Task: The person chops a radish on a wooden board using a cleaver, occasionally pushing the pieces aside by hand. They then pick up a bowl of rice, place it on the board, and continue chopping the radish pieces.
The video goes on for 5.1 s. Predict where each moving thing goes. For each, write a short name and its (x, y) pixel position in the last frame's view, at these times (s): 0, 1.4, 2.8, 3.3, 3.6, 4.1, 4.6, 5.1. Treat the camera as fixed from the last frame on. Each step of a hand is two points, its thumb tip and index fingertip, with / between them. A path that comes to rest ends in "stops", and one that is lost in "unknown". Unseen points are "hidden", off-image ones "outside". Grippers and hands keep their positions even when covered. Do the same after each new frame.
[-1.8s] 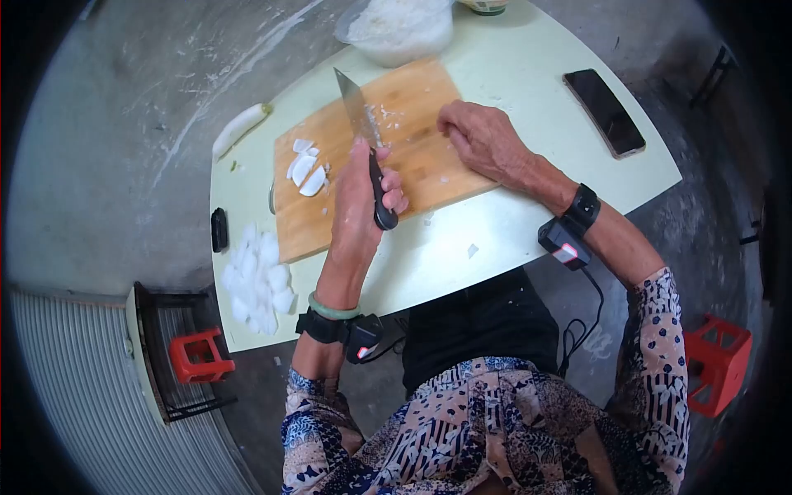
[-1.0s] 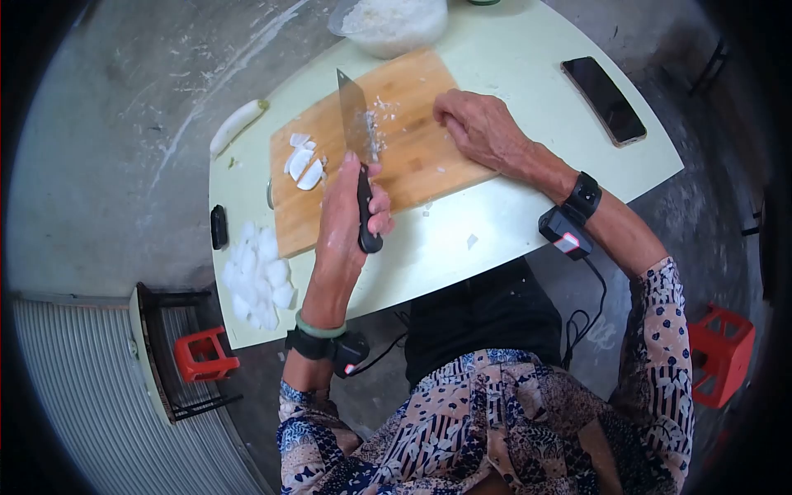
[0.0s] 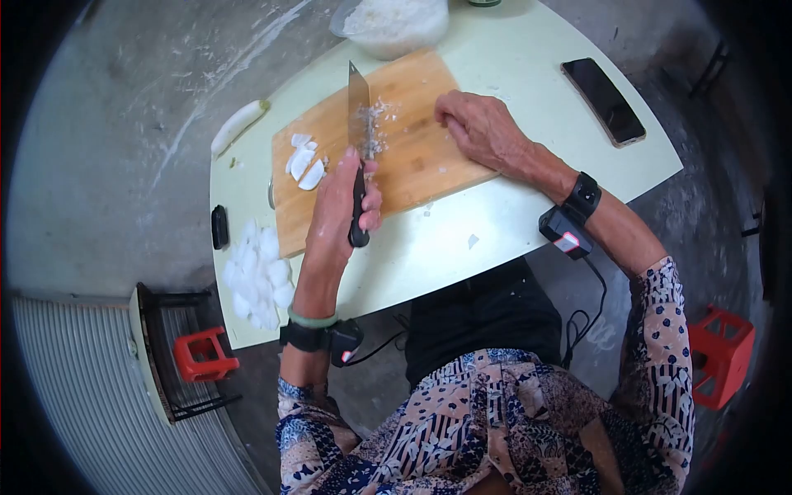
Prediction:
cleaver with black handle: (360, 131) (346, 146) (362, 140) (348, 151) (349, 153) (346, 146) (338, 158) (339, 164)
left hand: (348, 146)/(373, 169) (332, 167)/(362, 191) (352, 163)/(377, 184) (336, 181)/(363, 204) (331, 184)/(363, 205) (332, 178)/(361, 198) (323, 191)/(355, 212) (322, 194)/(354, 212)

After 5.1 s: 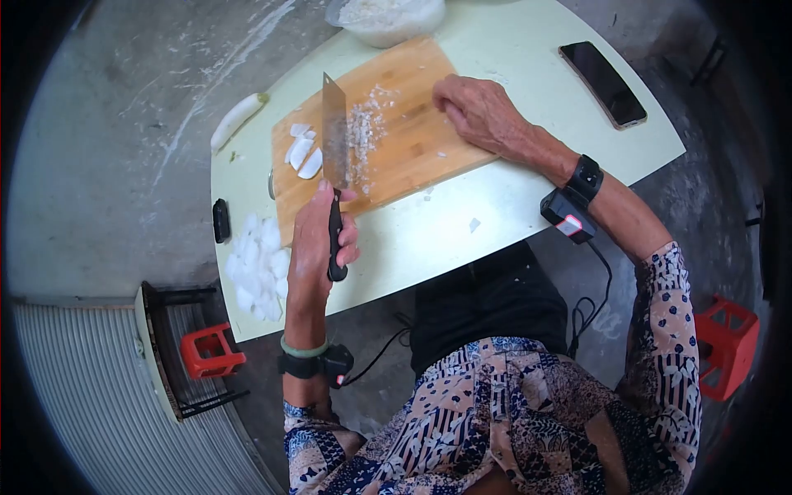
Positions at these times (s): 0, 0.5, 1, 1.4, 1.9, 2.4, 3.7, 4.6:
cleaver with black handle: (335, 151) (345, 151) (344, 148) (352, 124) (408, 107) (400, 96) (343, 28) (416, 63)
left hand: (319, 181)/(352, 199) (329, 180)/(361, 202) (331, 177)/(361, 193) (384, 167)/(380, 167) (457, 164)/(421, 146) (465, 190)/(428, 124) (306, 96)/(346, 69) (346, 165)/(322, 139)
right hand: (448, 102)/(444, 99) (449, 104)/(444, 102) (448, 103)/(444, 102) (432, 103)/(435, 101) (426, 163)/(428, 163) (440, 126)/(432, 124) (383, 50)/(387, 43) (469, 98)/(451, 76)

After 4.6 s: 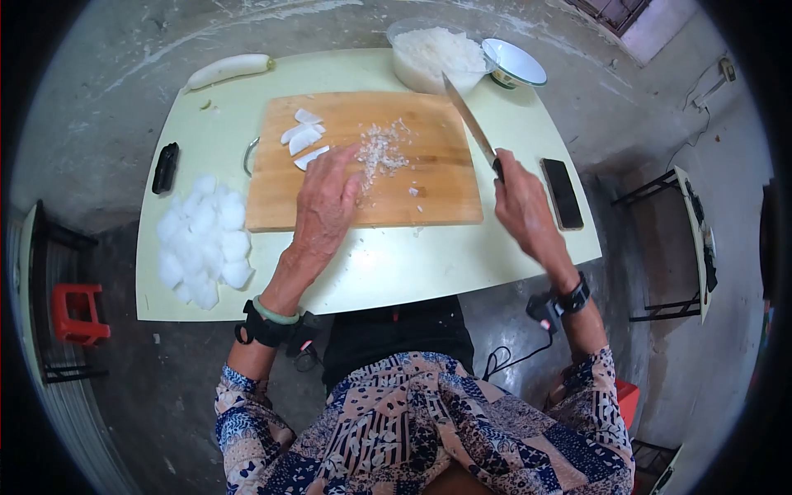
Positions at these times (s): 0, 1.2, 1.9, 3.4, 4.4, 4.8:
cleaver with black handle: (476, 132) (419, 127) (345, 216) (434, 145) (420, 135) (413, 118)
pile of minced white radish: (381, 150) (381, 150) (381, 150) (412, 150) (397, 146) (394, 147)
left hand: (363, 184)/(353, 147) (305, 102)/(312, 89) (242, 173)/(246, 152) (411, 170)/(396, 134) (381, 148)/(387, 129) (383, 147)/(381, 126)
right hand: (502, 183)/(498, 159) (474, 161)/(454, 137) (422, 242)/(397, 227) (470, 199)/(462, 171) (464, 184)/(449, 139) (453, 176)/(440, 126)

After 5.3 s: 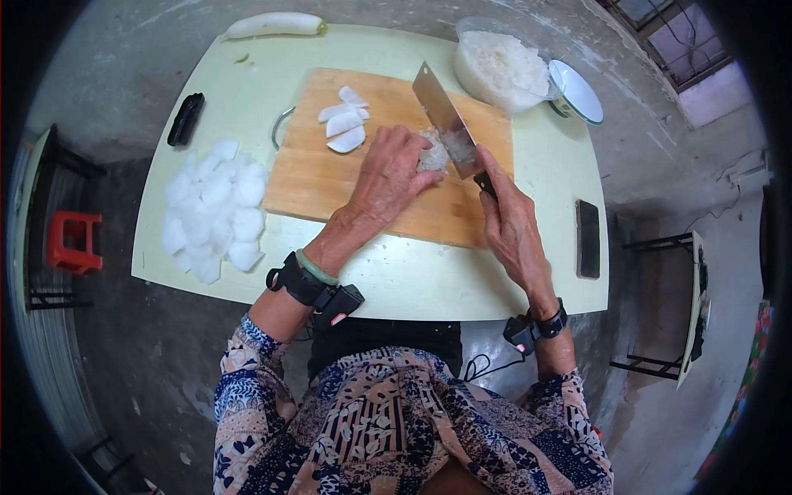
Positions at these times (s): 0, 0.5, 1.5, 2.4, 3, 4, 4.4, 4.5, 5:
cleaver with black handle: (454, 130) (457, 123) (462, 123) (437, 134) (435, 136) (427, 134) (425, 141) (432, 130) (448, 124)
left hand: (428, 173)/(425, 145) (416, 160)/(414, 147) (410, 137)/(408, 133) (380, 110)/(383, 108) (369, 103)/(371, 106) (365, 101)/(368, 105) (368, 103)/(369, 108) stops
right hand: (489, 199)/(485, 147) (496, 187)/(489, 137) (495, 184)/(491, 138) (483, 199)/(474, 146) (479, 202)/(471, 153) (471, 206)/(463, 157) (470, 208)/(464, 158) (472, 204)/(468, 151) (485, 197)/(482, 146)

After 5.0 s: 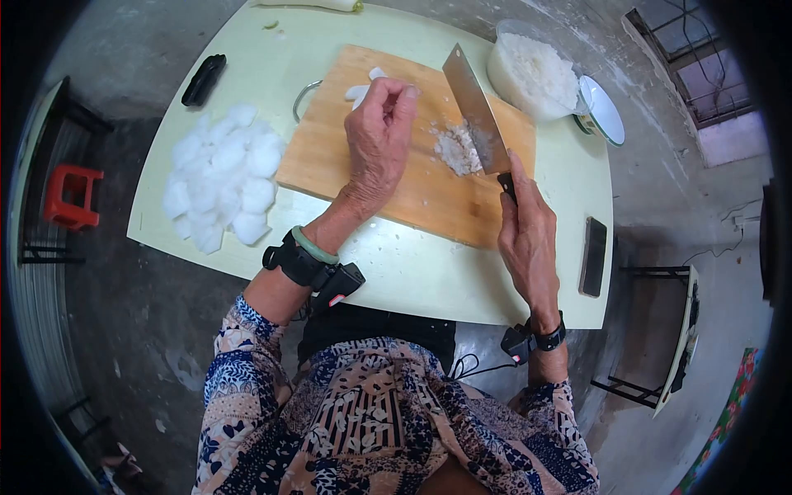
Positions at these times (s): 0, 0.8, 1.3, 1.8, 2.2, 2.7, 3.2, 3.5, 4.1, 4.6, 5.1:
cleaver with black handle: (481, 121) (487, 128) (483, 125) (496, 121) (527, 133) (488, 122) (477, 126) (478, 129) (523, 148) (482, 132) (489, 121)
right hand: (506, 200)/(513, 149) (516, 197)/(524, 153) (516, 199)/(520, 154) (521, 192)/(526, 149) (546, 194)/(551, 158) (512, 194)/(518, 150) (506, 194)/(507, 164) (506, 195)/(509, 164) (537, 203)/(542, 189) (508, 197)/(511, 180) (513, 195)/(515, 180)

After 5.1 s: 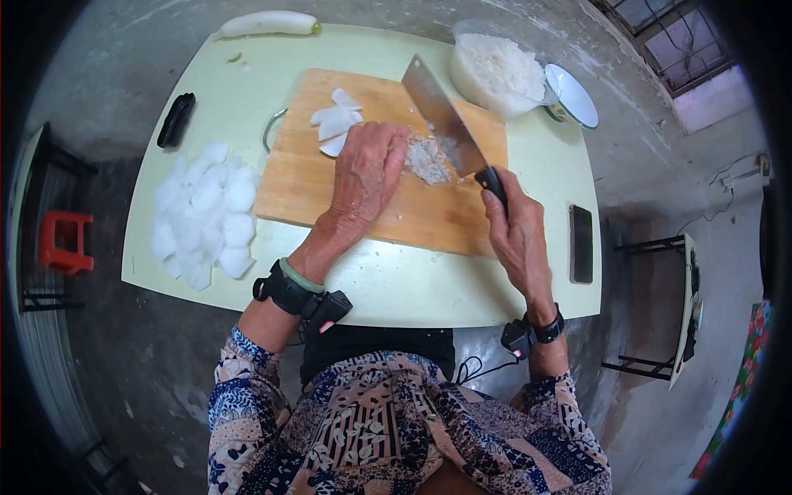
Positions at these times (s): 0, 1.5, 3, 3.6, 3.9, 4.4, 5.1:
cleaver with black handle: (452, 127) (461, 128) (462, 130) (449, 142) (442, 150) (453, 140) (487, 154)
left hand: (399, 144)/(401, 135) (395, 144)/(400, 131) (397, 145)/(403, 133) (383, 133)/(392, 118) (375, 126)/(383, 109) (375, 124)/(382, 105) (379, 127)/(387, 111)
right hand: (485, 197)/(485, 182) (495, 194)/(495, 177) (504, 198)/(504, 174) (492, 209)/(491, 184) (486, 213)/(484, 186) (493, 215)/(491, 188) (517, 219)/(518, 199)

